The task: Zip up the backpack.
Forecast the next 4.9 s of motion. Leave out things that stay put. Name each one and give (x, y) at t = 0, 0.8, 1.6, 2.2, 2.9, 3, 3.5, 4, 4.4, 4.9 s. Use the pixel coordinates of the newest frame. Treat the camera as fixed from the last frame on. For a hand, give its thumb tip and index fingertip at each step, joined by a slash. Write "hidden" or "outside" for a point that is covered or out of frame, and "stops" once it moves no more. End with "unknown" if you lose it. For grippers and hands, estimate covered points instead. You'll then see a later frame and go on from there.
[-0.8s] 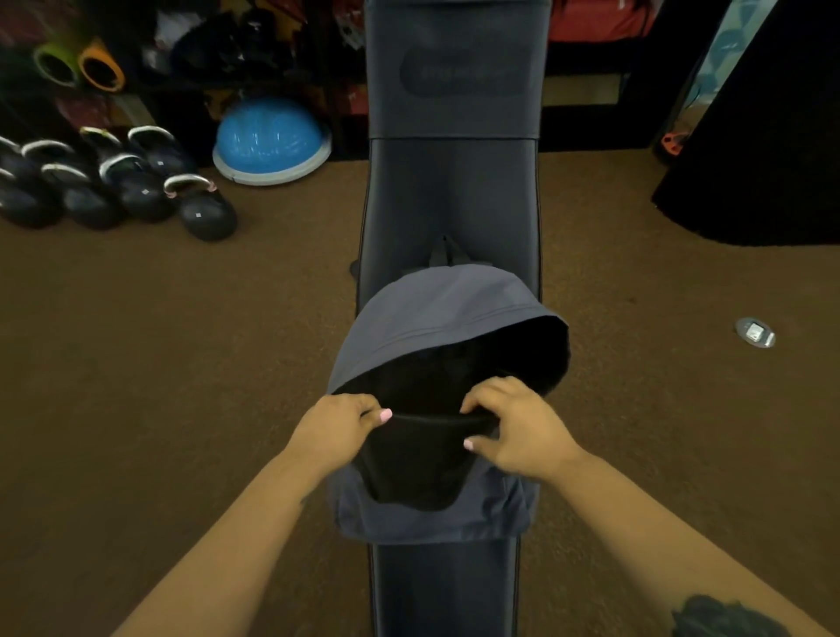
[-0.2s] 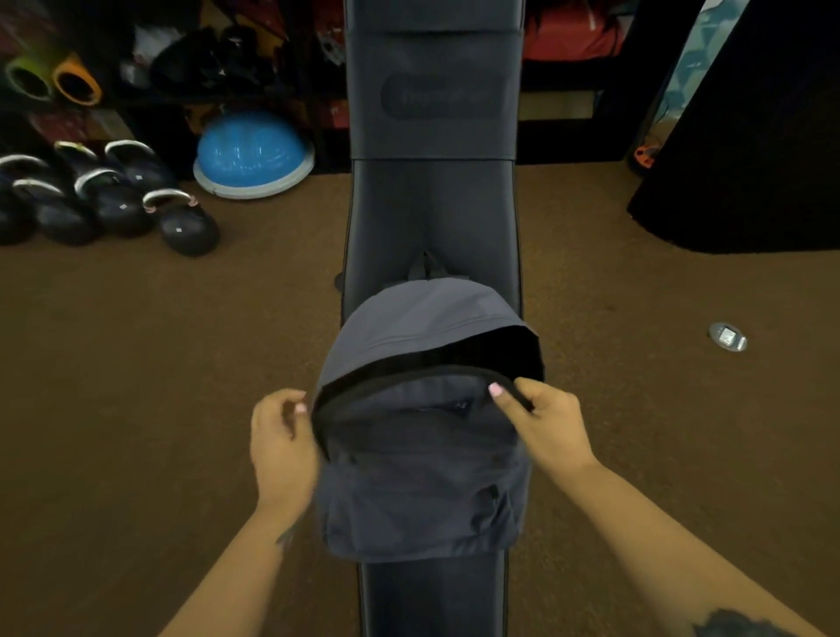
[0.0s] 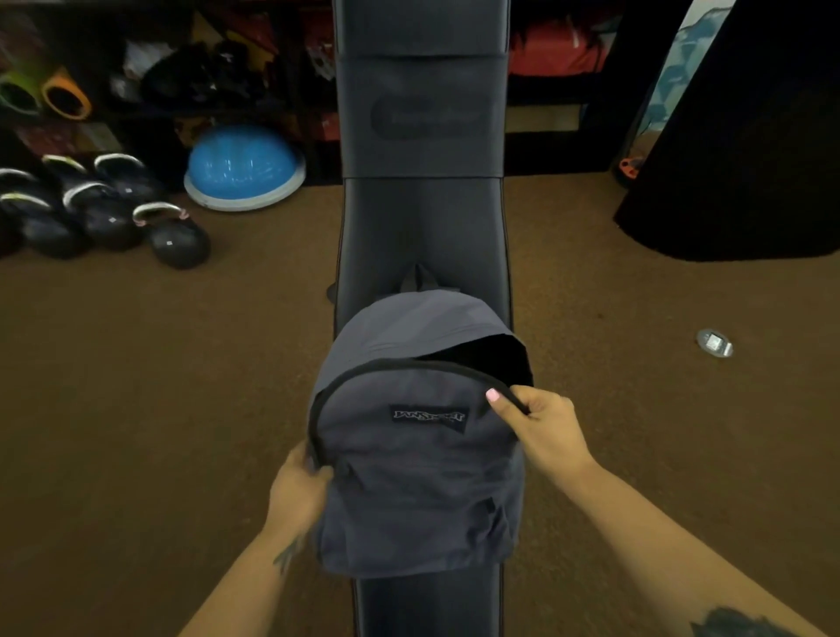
gray-blue JanSport backpack: (419, 435) (415, 429) (412, 429) (412, 425) (411, 423) (410, 424) (405, 424) (397, 430) (401, 428) (411, 428)
left hand: (330, 461)/(319, 436) (308, 433)/(313, 452) (307, 436)/(314, 444) (312, 427)/(316, 448) (313, 429)/(311, 449) (316, 431)/(309, 447) (325, 437)/(305, 449) (317, 441)/(299, 449) (369, 386)/(343, 346) (395, 343)/(395, 334)
right hand: (488, 393)/(525, 424) (485, 385)/(494, 370) (318, 445)/(306, 438) (335, 437)/(331, 432) (334, 430)/(334, 422) (324, 420)/(329, 415) (315, 401)/(326, 393) (376, 339)/(391, 345) (398, 336)/(407, 344) (402, 333)/(411, 341)

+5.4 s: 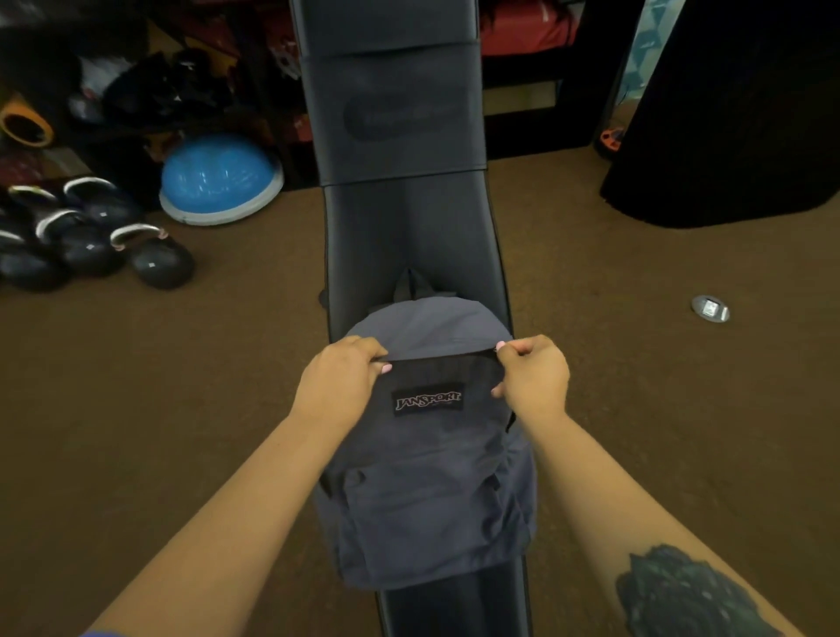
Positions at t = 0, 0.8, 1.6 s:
left hand: (386, 361)/(383, 352) (494, 336)/(488, 328) (486, 328)/(478, 326)
right hand: (506, 341)/(506, 353) (519, 349)/(516, 357) (538, 421)/(532, 424)

